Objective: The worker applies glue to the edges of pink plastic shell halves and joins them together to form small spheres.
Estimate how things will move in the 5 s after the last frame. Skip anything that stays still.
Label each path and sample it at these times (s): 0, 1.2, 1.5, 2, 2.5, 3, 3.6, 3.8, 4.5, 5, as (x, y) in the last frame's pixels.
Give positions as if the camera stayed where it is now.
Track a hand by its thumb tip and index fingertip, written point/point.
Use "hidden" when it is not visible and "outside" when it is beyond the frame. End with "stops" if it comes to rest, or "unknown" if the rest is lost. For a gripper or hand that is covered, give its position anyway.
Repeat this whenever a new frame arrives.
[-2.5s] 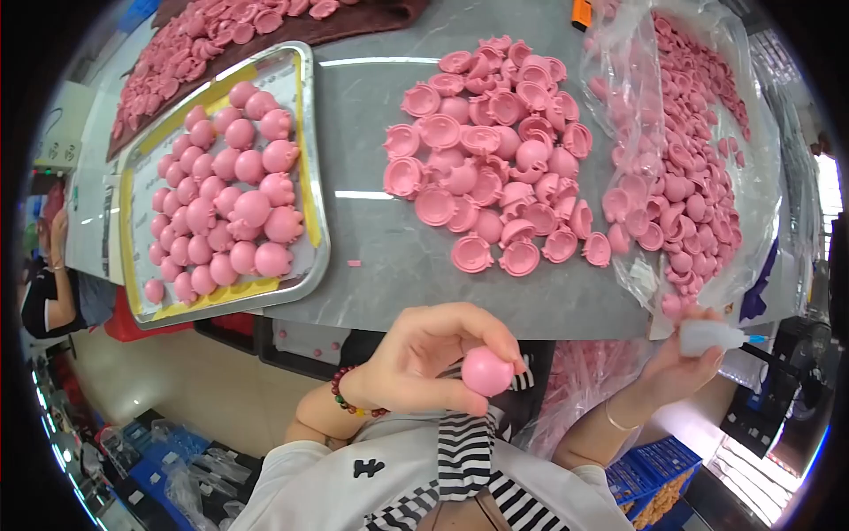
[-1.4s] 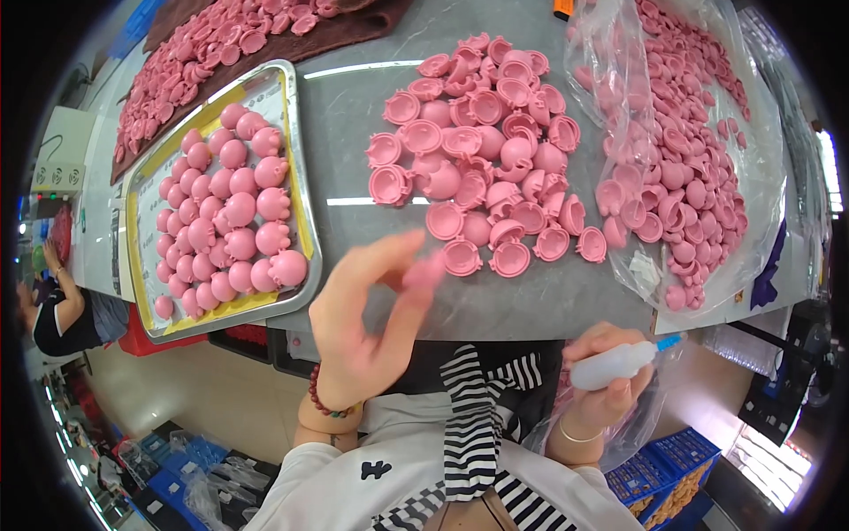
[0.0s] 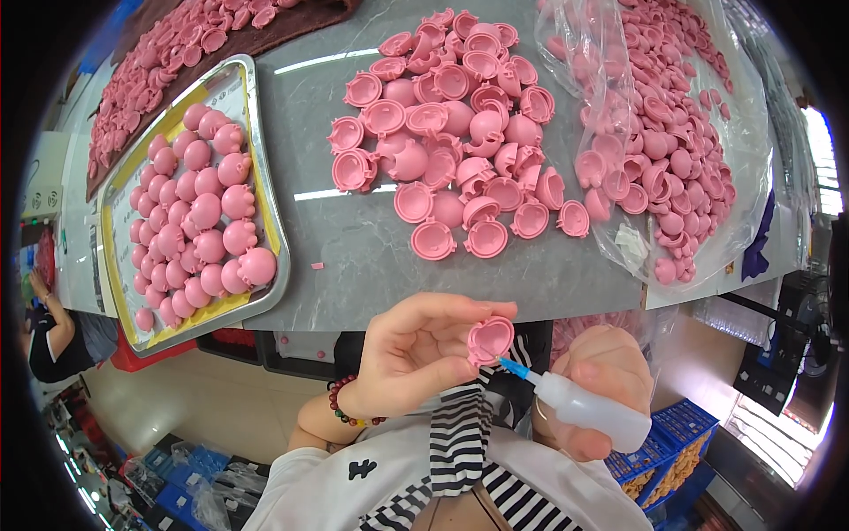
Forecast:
white glue bottle with blue nozzle: (590, 410) (735, 274) (731, 257) (733, 265) (733, 265) (733, 265) (733, 265) (733, 265) (733, 265) (739, 262)
pink rimmed shell half: (491, 340) (470, 347) (476, 352) (500, 361) (488, 337) (505, 345) (502, 356) (503, 353) (495, 356) (461, 348)
pink domed shell half: hidden hidden hidden (680, 227) (542, 282) (520, 344) (512, 355) (510, 352) (500, 356) (470, 347)
left hand: (468, 370)/(483, 306) (441, 366)/(474, 305) (454, 388)/(469, 319) (481, 396)/(485, 330) (477, 376)/(481, 313) (496, 368)/(503, 321) (509, 390)/(520, 324) (512, 381)/(516, 317) (489, 384)/(522, 331) (429, 359)/(498, 325)
right hand: (588, 480)/(573, 364) (735, 278)/(749, 271) (726, 260)/(742, 260) (668, 235)/(686, 222) (552, 302)/(561, 265) (509, 357)/(530, 324) (501, 360)/(527, 342) (513, 357)/(530, 348) (589, 352)/(602, 347) (739, 255)/(739, 250)

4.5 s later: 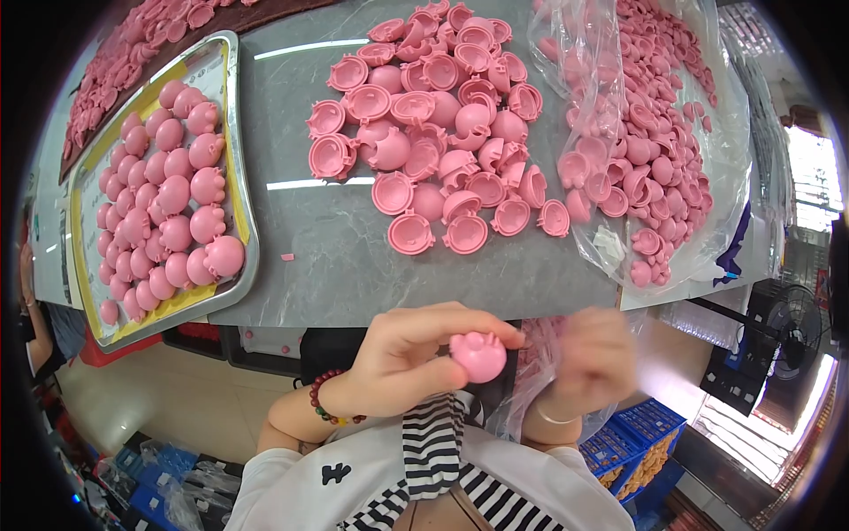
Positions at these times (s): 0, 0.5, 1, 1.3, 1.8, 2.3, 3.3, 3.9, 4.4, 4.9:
white glue bottle with blue nozzle: (707, 271) (712, 269) (705, 292) (718, 264) (719, 268) (719, 268) (719, 268) (719, 268) (719, 268) (713, 260)
pink rimmed shell half: (478, 357) (448, 347) (445, 366) (443, 380) (462, 369) (469, 360) (467, 344) (375, 358) hidden hidden
pink domed shell half: (479, 357) (450, 347) (446, 366) (443, 380) (462, 369) (469, 360) (468, 344) (376, 358) hidden hidden
crumpled white tissue: (608, 246) (608, 246) (608, 246) (608, 246) (608, 246) (609, 247) (482, 378) (625, 242) (613, 242) (613, 242)
left hand: (470, 386)/(500, 331) (409, 360)/(476, 325) (424, 407)/(467, 339) (423, 421)/(458, 354) (441, 412)/(479, 339) (457, 395)/(486, 331) (460, 372)/(482, 317) (386, 396)/(360, 314) (199, 223)/(185, 181) (415, 262)/(419, 236)
right hand: (566, 353)/(580, 348) (712, 263)/(713, 258) (720, 297)/(714, 275) (709, 259)/(712, 260) (610, 279)/(623, 259) (623, 253)/(631, 249) (487, 379)/(491, 371) (620, 245)/(628, 242) (617, 291)/(630, 279) (706, 258)/(709, 259)

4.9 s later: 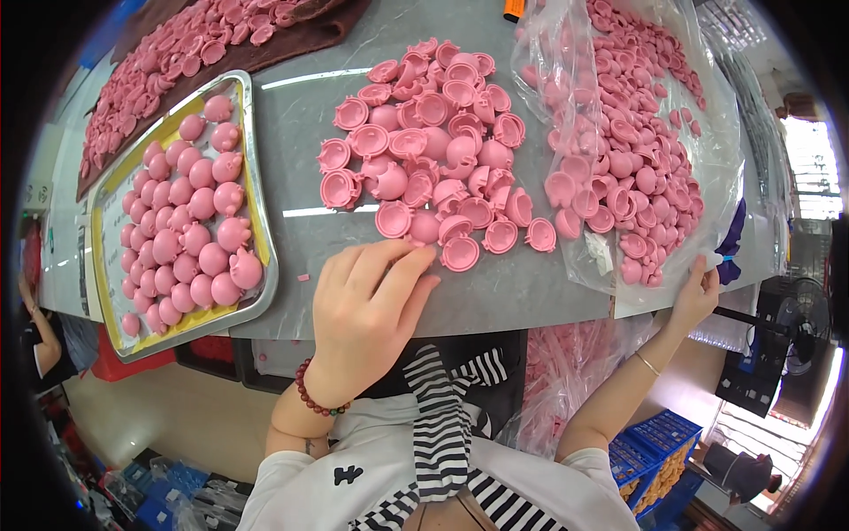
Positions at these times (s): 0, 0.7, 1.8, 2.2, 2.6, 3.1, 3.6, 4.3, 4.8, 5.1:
white glue bottle with blue nozzle: (710, 262) (552, 340) (556, 396) (561, 389) (595, 394) (711, 261) stops
pink rimmed shell half: (417, 250) (476, 354) (474, 347) (470, 346) (464, 344) (463, 359) (463, 357) (463, 355) (477, 358) (479, 361)
pink domed shell half: hidden hidden hidden hidden hidden (630, 245) (642, 242) (522, 283) (491, 353) (484, 354)
left hand: (420, 279)/(422, 256) (463, 381)/(478, 323) (456, 378)/(461, 317) (457, 381)/(463, 324) (452, 374)/(456, 327) (433, 381)/(462, 319) unknown
right hand: (703, 261)/(707, 262) (561, 374)/(533, 322) (559, 467)/(553, 365) (547, 450)/(556, 360) (608, 440)/(613, 355) (702, 260)/(714, 261) (647, 262)/(664, 247) (525, 307)/(529, 270) (483, 366)/(492, 338) (490, 371)/(495, 350)

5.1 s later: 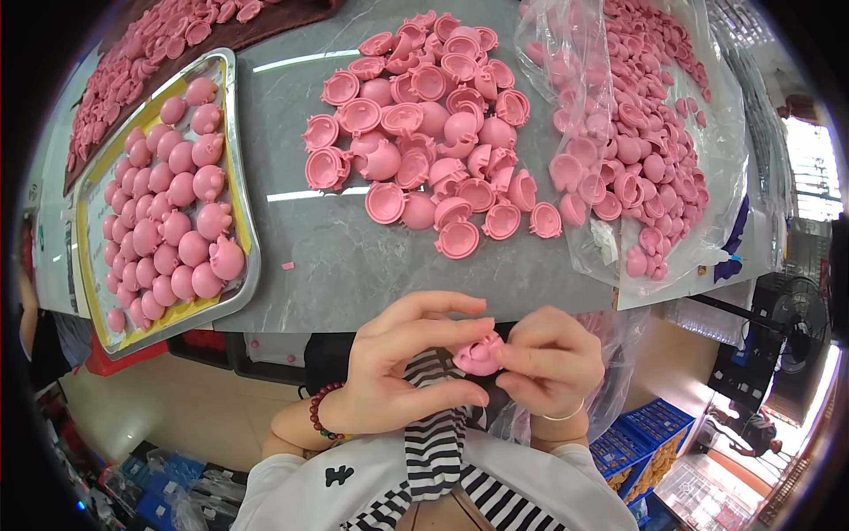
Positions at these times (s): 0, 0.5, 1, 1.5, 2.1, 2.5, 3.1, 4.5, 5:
white glue bottle with blue nozzle: (714, 255) (714, 255) (714, 255) (714, 252) (715, 258) (715, 258) (715, 258) (715, 258) (701, 312)
crumpled white tissue: (604, 240) (604, 240) (604, 240) (604, 240) (604, 240) (601, 238) (494, 365) (606, 243) (606, 243)
pink rimmed shell half: (476, 357) (475, 352) (419, 361) (440, 370) (455, 373) (457, 360) (463, 352) hidden hidden
pink domed shell half: (483, 354) (479, 350) (417, 362) (433, 373) (457, 373) (461, 361) (466, 351) hidden hidden
pink rimmed shell half: (385, 203) (385, 203) (385, 203) (385, 203) (385, 203) (385, 203) (385, 203) (388, 222) (410, 330)
left hand: (482, 385)/(484, 323) (471, 376)/(481, 325) (371, 385)/(452, 325) (439, 419)/(459, 352) (449, 415)/(473, 347) (457, 403)/(473, 335) (464, 393)/(466, 326) (392, 245)/(391, 219) (367, 306)/(398, 302)
right hand: (487, 366)/(494, 345) (486, 365)/(499, 363) (722, 280)/(734, 289) (705, 253)/(709, 245) (619, 269)/(631, 264) (610, 252)/(623, 249) (502, 368)/(501, 356) (713, 299)/(725, 295) (697, 321)/(688, 285)

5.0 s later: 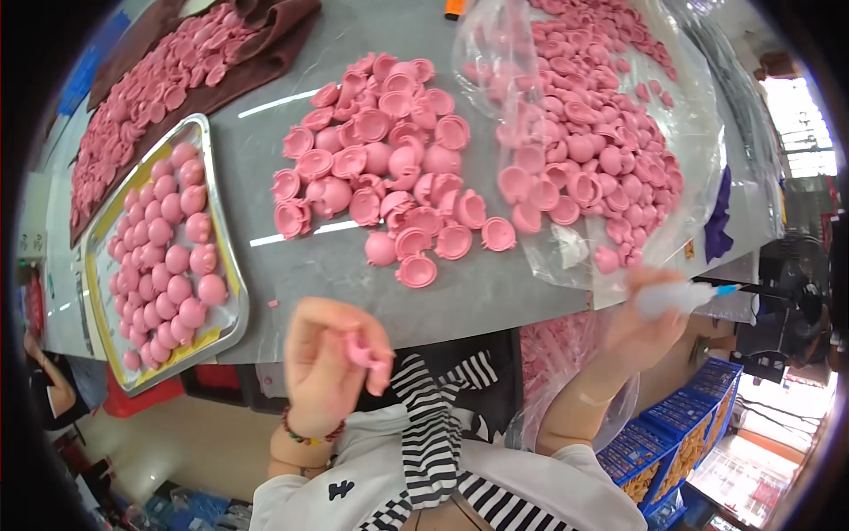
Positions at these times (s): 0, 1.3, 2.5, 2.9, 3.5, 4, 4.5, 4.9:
white glue bottle with blue nozzle: (677, 297) (497, 412) (697, 268) (705, 234) (692, 231) stops
pink rimmed shell half: (362, 352) (423, 358) (396, 362) (407, 370) (416, 369) (436, 368) (438, 364) (435, 373)
pink domed shell half: hidden (591, 259) (591, 259) (591, 259) (600, 257) (472, 382) (445, 359) (436, 369)
left hand: (327, 334)/(355, 329) (415, 388)/(413, 335) (378, 382)/(392, 323) (412, 404)/(396, 349) (417, 405)/(405, 348) (437, 395)/(433, 342) (447, 387)/(441, 343) (447, 401)/(443, 345)
right hand: (675, 307)/(662, 272) (522, 480)/(493, 371) (701, 268)/(718, 263) (697, 234)/(710, 234) (637, 262)/(651, 250) (481, 384)/(494, 354) (456, 375)/(462, 346) (453, 379)/(461, 373)

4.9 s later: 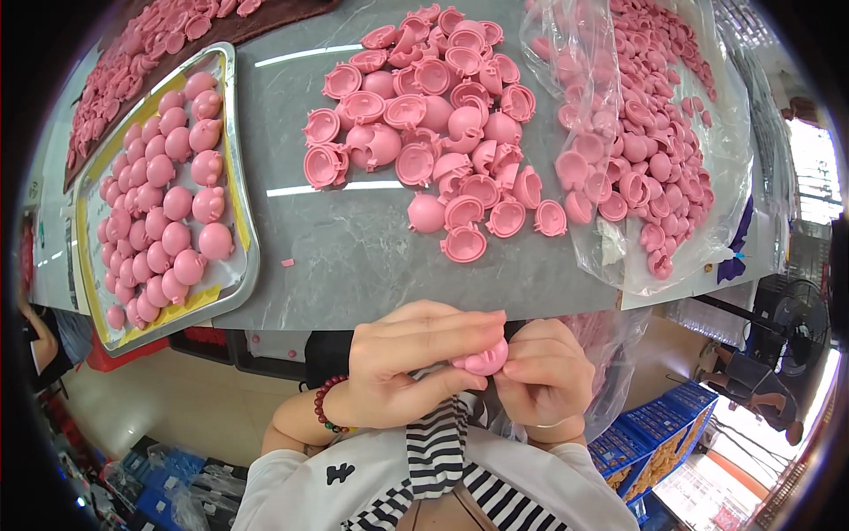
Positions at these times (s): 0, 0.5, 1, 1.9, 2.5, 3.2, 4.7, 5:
white glue bottle with blue nozzle: (720, 255) (720, 255) (720, 255) (720, 255) (720, 255) (720, 255) (729, 282) (641, 350)
crumpled white tissue: (612, 242) (612, 242) (612, 242) (603, 238) (498, 363) (544, 330) (641, 249) (641, 249)
pink rimmed shell half: (479, 358) (439, 367) (447, 370) (464, 366) (473, 358) (467, 356) hidden hidden
pink domed shell half: (487, 356) (439, 367) (446, 372) (467, 367) (477, 358) (469, 357) hidden hidden
pink rimmed shell half: (463, 244) (463, 244) (463, 244) (463, 244) (463, 244) (463, 244) (462, 260) (474, 331)
left hand: (483, 389)/(491, 328) (409, 382)/(476, 341) (421, 417)/(475, 348) (461, 414)/(484, 342) (474, 390)/(487, 333) (450, 395)/(478, 326) (434, 285)/(433, 267) (440, 328)/(446, 318)
right hand: (487, 364)/(506, 360) (685, 309)/(695, 304) (711, 253)/(720, 250) (602, 260)/(616, 247) (496, 380)/(502, 369) (551, 332)/(559, 325) (709, 275)/(716, 270) (604, 367)/(585, 318)

